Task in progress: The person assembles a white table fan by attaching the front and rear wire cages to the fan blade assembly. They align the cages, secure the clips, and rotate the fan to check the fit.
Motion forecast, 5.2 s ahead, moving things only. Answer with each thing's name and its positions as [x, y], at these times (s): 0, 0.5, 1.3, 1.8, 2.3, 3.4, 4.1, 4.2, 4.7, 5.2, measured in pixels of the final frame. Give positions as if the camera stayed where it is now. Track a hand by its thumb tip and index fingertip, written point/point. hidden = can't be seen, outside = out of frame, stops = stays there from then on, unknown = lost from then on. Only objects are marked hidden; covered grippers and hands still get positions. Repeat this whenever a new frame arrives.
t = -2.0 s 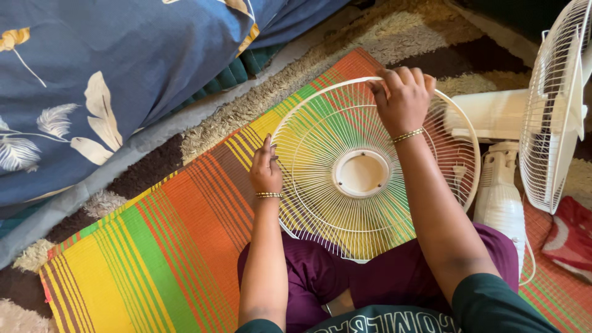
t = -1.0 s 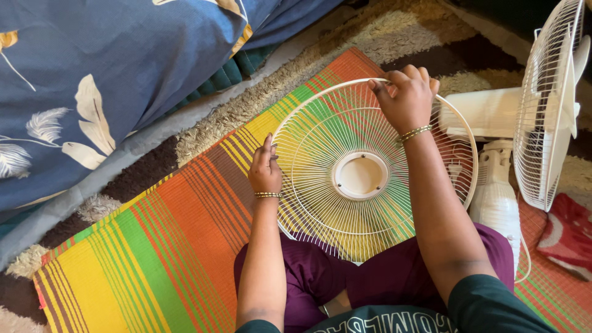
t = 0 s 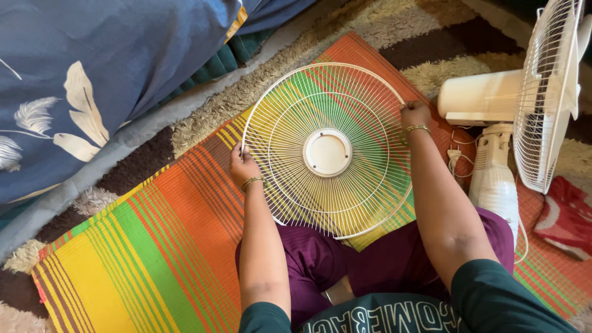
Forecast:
white wire front fan grille: [328, 152] [331, 151] [316, 140] [315, 134] [317, 136] [319, 132] [316, 133] [315, 129] [313, 121] [308, 116]
left hand: [245, 147]/[241, 143] [247, 142]/[242, 140] [236, 149]/[231, 149] [233, 147]/[235, 151] [236, 148]/[237, 152] [260, 168]/[255, 171] [252, 169]/[246, 171] [253, 159]/[248, 161] [266, 171]/[249, 168] [259, 165]/[240, 160]
right hand: [401, 107]/[404, 107] [404, 112]/[411, 112] [393, 115]/[397, 119] [390, 125]/[391, 128] [391, 128]/[396, 129] [389, 138]/[396, 139] [386, 143]/[387, 146] [385, 144]/[385, 147] [377, 148]/[378, 154] [362, 152]/[368, 163]

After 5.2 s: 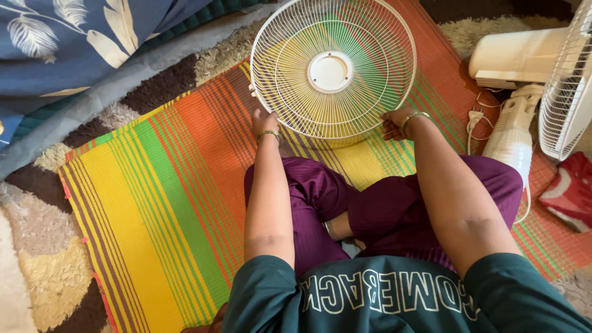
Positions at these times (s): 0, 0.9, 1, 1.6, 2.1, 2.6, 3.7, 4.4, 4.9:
white wire front fan grille: [331, 70] [329, 75] [327, 79] [342, 115] [343, 112] [319, 96] [321, 106] stops
left hand: [276, 116]/[258, 109] [279, 125]/[277, 119] [274, 123]/[270, 118] [289, 115]/[287, 105] [351, 163]/[358, 142] [307, 135]/[313, 127] [358, 131]/[339, 108] [353, 145]/[339, 118] [265, 121]/[238, 113]
right hand: [380, 115]/[384, 127] [393, 111]/[394, 115] [395, 108]/[403, 107] [416, 107]/[432, 112] [412, 110]/[443, 111] [389, 108]/[421, 95] [397, 91]/[401, 107] [405, 87]/[409, 95] [394, 94]/[389, 99]

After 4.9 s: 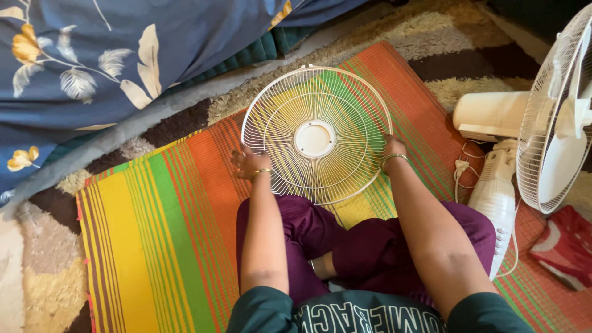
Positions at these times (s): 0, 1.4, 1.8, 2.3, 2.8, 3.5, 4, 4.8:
white wire front fan grille: [315, 138] [270, 144] [269, 145] [275, 142] [275, 148] [275, 148] [277, 146] [254, 134]
white table fan body with blades and rear cage: [540, 120] [564, 126] [565, 126] [531, 106] [422, 117] [396, 130] [412, 122] [413, 121]
left hand: [265, 151]/[241, 143] [291, 161]/[289, 152] [289, 160]/[290, 154] [328, 153]/[331, 145] [335, 110]/[324, 91] [308, 145]/[295, 131] [326, 181]/[313, 163] [280, 161]/[277, 151]
right hand: [387, 133]/[383, 137] [545, 96]/[591, 90] [539, 98]/[555, 96] [456, 109]/[459, 105] [354, 178]/[364, 180] [492, 116]/[517, 114] [501, 124]/[502, 126] [502, 126]/[502, 128]

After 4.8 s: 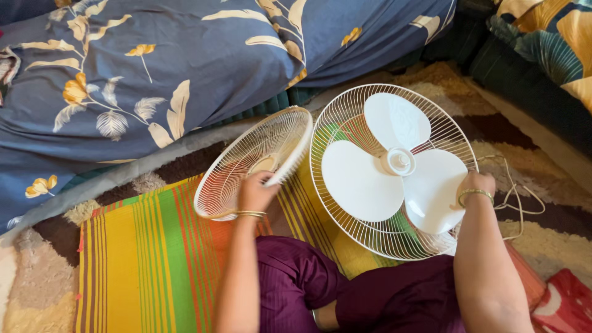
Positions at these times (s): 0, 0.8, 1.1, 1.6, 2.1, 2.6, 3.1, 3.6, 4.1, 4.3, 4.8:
white wire front fan grille: [256, 164] [213, 182] [304, 147] [368, 153] [350, 167] [341, 172] [346, 175] stops
white table fan body with blades and rear cage: [398, 165] [392, 164] [377, 167] [344, 175] [343, 172] [342, 175] [345, 176] stops
left hand: [277, 189]/[275, 180] [104, 230]/[103, 222] [128, 218]/[131, 215] [260, 175]/[263, 178] [253, 191]/[258, 190] [255, 197]/[261, 195] [258, 195]/[266, 192] [257, 200]/[262, 197] [255, 195]/[259, 187] [257, 194]/[259, 183] [260, 193]/[258, 182]
right hand: [473, 172]/[475, 174] [463, 171]/[467, 169] [466, 155]/[459, 164] [477, 141]/[450, 150] [444, 139]/[430, 146] [432, 140]/[429, 145] [434, 142]/[444, 152] [437, 143]/[441, 150] [434, 143]/[443, 138] [433, 145]/[440, 139] [446, 144]/[442, 146]

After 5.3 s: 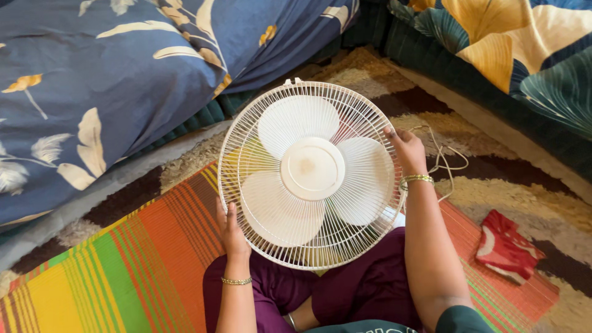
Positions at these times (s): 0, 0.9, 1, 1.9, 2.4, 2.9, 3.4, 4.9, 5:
white wire front fan grille: [313, 170] [315, 150] [314, 151] [311, 152] [311, 153] [311, 152] [318, 151] [311, 162] [310, 162]
white table fan body with blades and rear cage: [312, 175] [311, 160] [310, 160] [308, 161] [308, 162] [309, 160] [314, 168] [314, 174] [314, 174]
left hand: [232, 204]/[219, 196] [237, 175]/[225, 168] [235, 174]/[224, 168] [238, 175]/[222, 170] [237, 177]/[222, 170] [238, 177]/[223, 169] [245, 183]/[225, 167] [221, 185]/[211, 178] [221, 185]/[211, 179]
right hand: [384, 129]/[394, 135] [390, 123]/[396, 136] [391, 124]/[396, 134] [395, 127]/[385, 136] [394, 129]/[391, 139] [393, 125]/[396, 136] [400, 126]/[388, 139] stops

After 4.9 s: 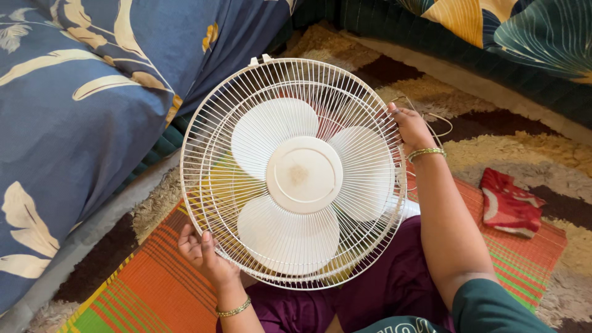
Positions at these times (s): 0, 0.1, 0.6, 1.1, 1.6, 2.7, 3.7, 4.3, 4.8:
white wire front fan grille: [301, 174] [300, 174] [299, 173] [297, 174] [295, 174] [289, 155] [296, 156] [292, 157] [311, 133]
white table fan body with blades and rear cage: [305, 179] [305, 180] [304, 180] [304, 182] [306, 181] [306, 184] [304, 185] [312, 185] [310, 194]
left hand: [206, 234]/[191, 227] [205, 233]/[191, 228] [204, 233]/[191, 232] [199, 231]/[185, 229] [176, 243]/[189, 241] [178, 275]/[192, 255] [188, 287]/[204, 267] [171, 272]/[182, 250] [189, 270]/[212, 250]
right hand: [390, 103]/[383, 116] [389, 104]/[383, 119] [385, 106]/[379, 121] [389, 104]/[381, 114] [403, 100]/[386, 91] [406, 97]/[393, 98] [415, 101]/[397, 98] [405, 107]/[388, 107] [447, 95]/[424, 86]

